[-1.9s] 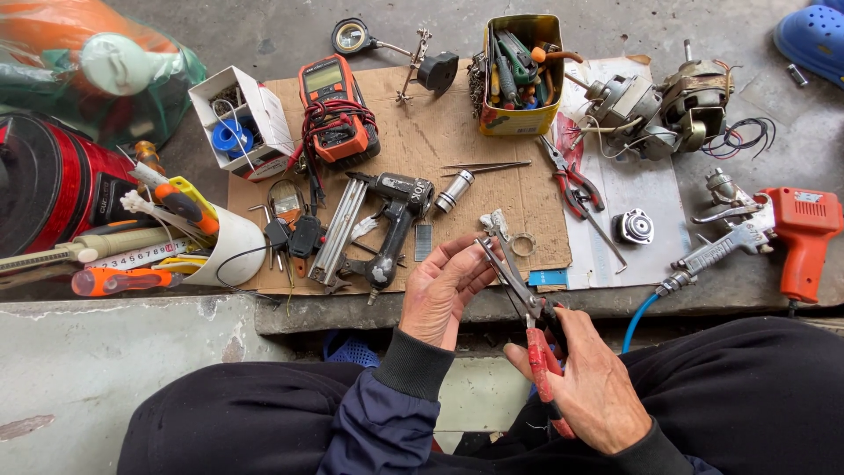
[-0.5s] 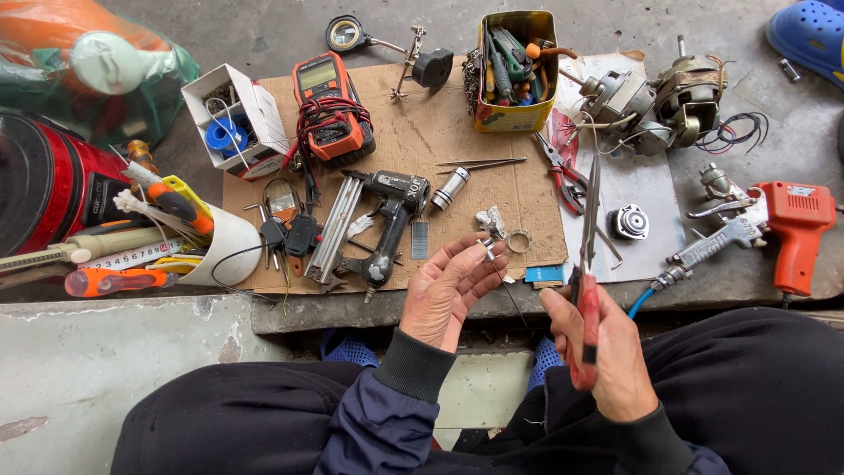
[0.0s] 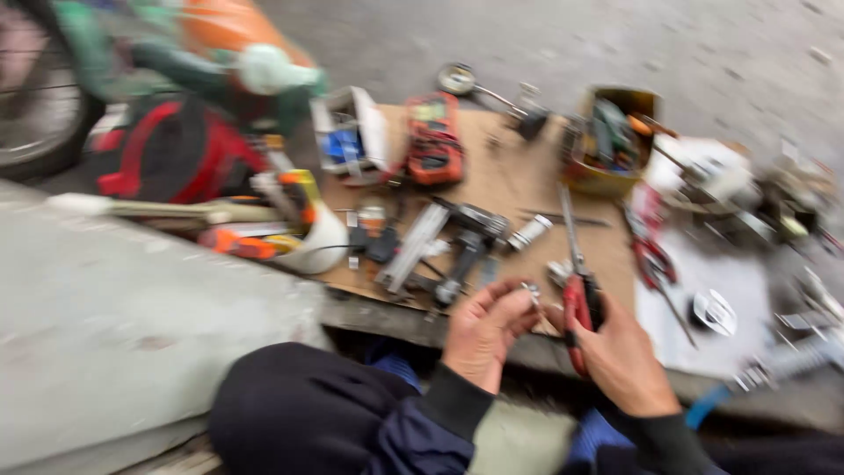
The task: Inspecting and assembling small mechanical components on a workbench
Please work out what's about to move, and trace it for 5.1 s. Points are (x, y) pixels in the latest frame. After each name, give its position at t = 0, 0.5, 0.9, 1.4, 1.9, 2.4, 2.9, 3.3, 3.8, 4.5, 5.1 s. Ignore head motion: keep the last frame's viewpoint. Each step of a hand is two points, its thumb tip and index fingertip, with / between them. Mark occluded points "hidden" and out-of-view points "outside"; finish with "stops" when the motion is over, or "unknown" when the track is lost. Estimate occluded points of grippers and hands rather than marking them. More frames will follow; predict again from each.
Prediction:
red-handled scissors: (578, 290) (350, 239) (319, 231) (283, 222) stops
small piston with thin driver blade: (530, 293) (452, 286) (459, 283) (470, 280) (481, 276) (552, 288) (595, 290) (682, 173) (687, 137) (640, 128) (638, 133)
left hand: (527, 297)/(526, 285) (448, 282)/(444, 281) (447, 286)/(443, 289) (446, 278)/(447, 275) (479, 281)/(474, 273) (550, 302)/(540, 280) (588, 305)/(575, 280) (676, 192)/(660, 167) (682, 148)/(669, 134) (638, 140)/(626, 129) (634, 145)/(624, 132)
right hand: (563, 308)/(573, 311) (368, 218)/(379, 214) (302, 201)/(307, 210) (174, 206)/(207, 183) (538, 343)/(518, 359) (578, 311)/(564, 300) (609, 307)/(602, 299) (713, 184)/(698, 184) (703, 137)/(701, 142) (662, 124)/(651, 126) (658, 127)/(649, 131)

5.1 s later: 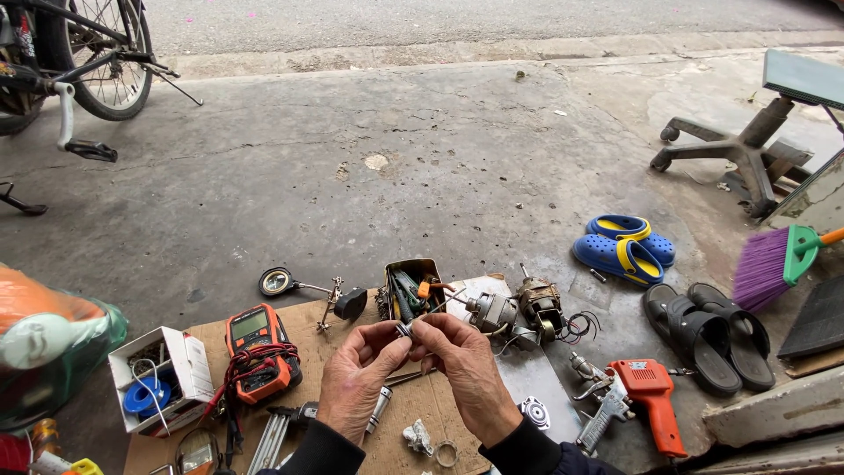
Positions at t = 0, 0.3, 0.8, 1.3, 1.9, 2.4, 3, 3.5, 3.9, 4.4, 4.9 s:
small piston with thin driver blade: (405, 330) (405, 331) (405, 331) (407, 331) (406, 333) (404, 335) (405, 337) (404, 341) (404, 344) stops

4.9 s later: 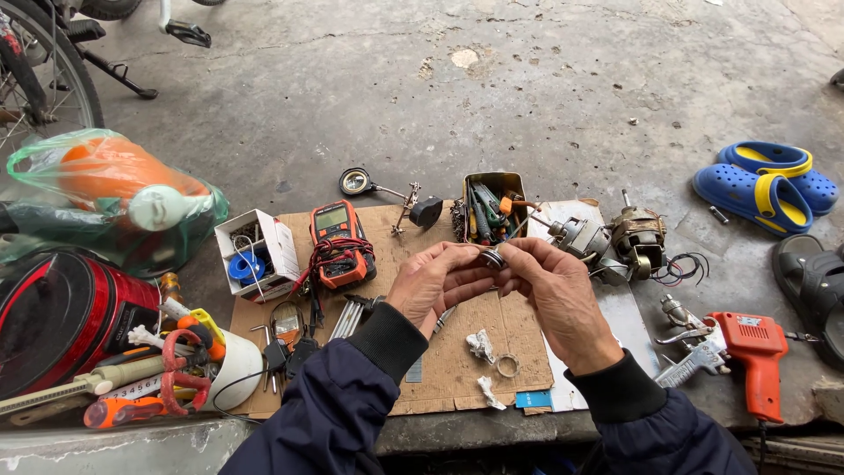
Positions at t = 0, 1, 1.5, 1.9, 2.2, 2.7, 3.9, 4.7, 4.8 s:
small piston with thin driver blade: (493, 257) (491, 254) (487, 256) (486, 260) (486, 262) (487, 263) (492, 255) (488, 267) (492, 277)
left hand: (478, 249)/(485, 250) (498, 258)/(486, 244) (494, 262)/(488, 247) (483, 264)/(480, 249) (480, 264)/(478, 252) (478, 258)/(480, 250) (499, 266)/(485, 247) (492, 274)/(487, 258) (496, 283)/(491, 266)
right hand: (504, 248)/(497, 249) (502, 244)/(498, 245) (497, 246)/(495, 245) (494, 248)/(491, 247) (493, 251)/(490, 249) (497, 251)/(492, 248) (505, 245)/(499, 246) (497, 257)/(495, 256) (499, 266)/(498, 263)

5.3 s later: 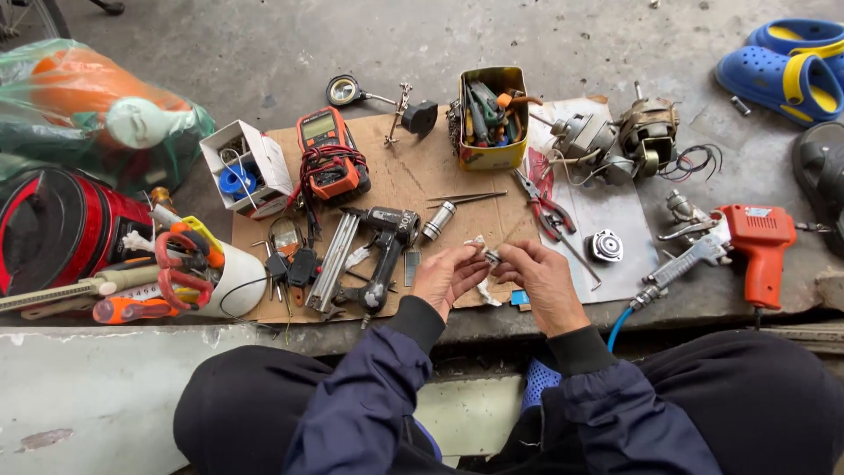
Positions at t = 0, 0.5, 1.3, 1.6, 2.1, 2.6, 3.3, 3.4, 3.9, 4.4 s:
small piston with thin driver blade: (492, 256) (526, 275) (511, 283) (507, 284) (504, 281) (509, 277) (501, 282) (501, 283) (498, 288) (525, 279)
crumpled white tissue scrap: (485, 292) (487, 283) (506, 270) (504, 269) (500, 267) (512, 278) (497, 279) (498, 279) (493, 281) (472, 252)
left hand: (477, 250)/(480, 245) (484, 285)/(479, 284) (503, 272)/(496, 269) (498, 274)/(491, 271) (497, 271)/(493, 270) (508, 280)/(497, 271) (498, 283)/(488, 278) (499, 280)/(488, 273) (491, 282)/(491, 282) (460, 263)/(466, 254)
right hand: (498, 248)/(498, 247) (538, 272)/(535, 268) (516, 274)/(514, 271) (516, 277)/(513, 270) (514, 275)/(509, 268) (512, 277)/(511, 270) (504, 276)/(505, 268) (501, 279)/(501, 270) (506, 281)/(504, 274) (534, 273)/(534, 274)

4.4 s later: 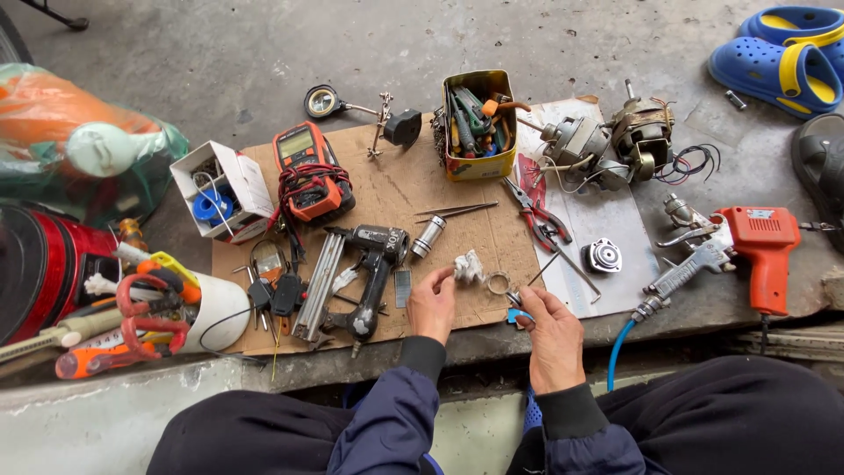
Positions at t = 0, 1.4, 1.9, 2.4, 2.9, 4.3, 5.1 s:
small piston with thin driver blade: (516, 297) (516, 307) (502, 313) (503, 315) (500, 316) stops
silver metal cylinder sleeve: (427, 236) (445, 308) (436, 314) (440, 313) (437, 310) (403, 300) (378, 307)
crumpled white tissue scrap: (460, 268) (459, 296) stops
left hand: (448, 281)/(454, 270) (463, 328)/(441, 298) (450, 327)/(426, 302) (456, 327)/(432, 301) (455, 327)/(430, 299) (383, 295)/(400, 308) (361, 297)/(396, 295)
right hand: (525, 291)/(524, 291) (523, 299)/(521, 298) (510, 306)/(507, 305) (510, 306)/(507, 304) (508, 307)/(505, 305) stops

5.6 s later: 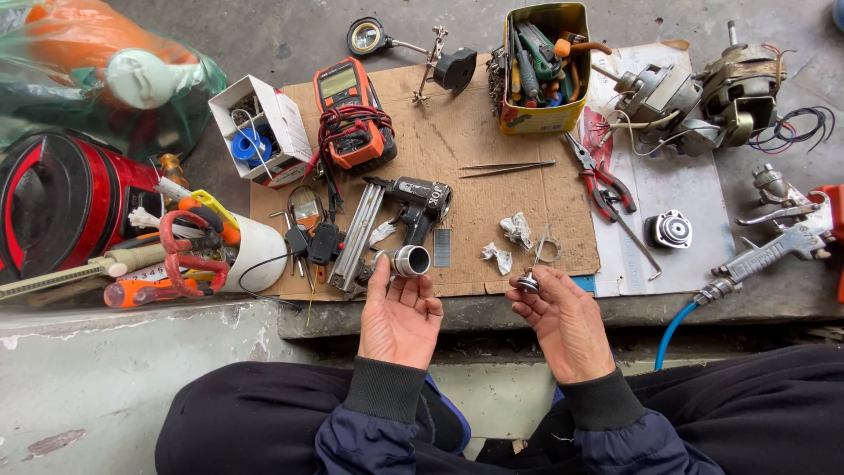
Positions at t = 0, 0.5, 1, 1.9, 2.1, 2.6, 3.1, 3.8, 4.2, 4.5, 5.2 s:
small piston with thin driver blade: (527, 282) (470, 292) (456, 291) (445, 292) (445, 291) (441, 291) (448, 291) (494, 299) (526, 305) (549, 309) (452, 297)
silver metal cylinder sleeve: (406, 261) (340, 289) (337, 300) (347, 300) (350, 303) (356, 313) (369, 302) (507, 273) (537, 284) (525, 270) (422, 274)
left hand: (384, 259)/(404, 270) (314, 291)/(351, 289) (316, 297)/(355, 285) (327, 299)/(357, 296) (331, 301)/(361, 295) (340, 308)/(370, 299) (352, 300)/(377, 300) (501, 270)/(512, 260) (533, 281)/(536, 278) (517, 270)/(520, 269) (415, 277)/(414, 273)
right hand: (537, 272)/(531, 272) (478, 278)/(478, 282) (463, 277)/(458, 282) (451, 278)/(446, 285) (450, 277)/(445, 284) (447, 277)/(441, 284) (453, 276)/(449, 282) (539, 298)/(532, 277) (583, 331)/(577, 319) (609, 309)/(603, 288) (579, 278)/(569, 277)

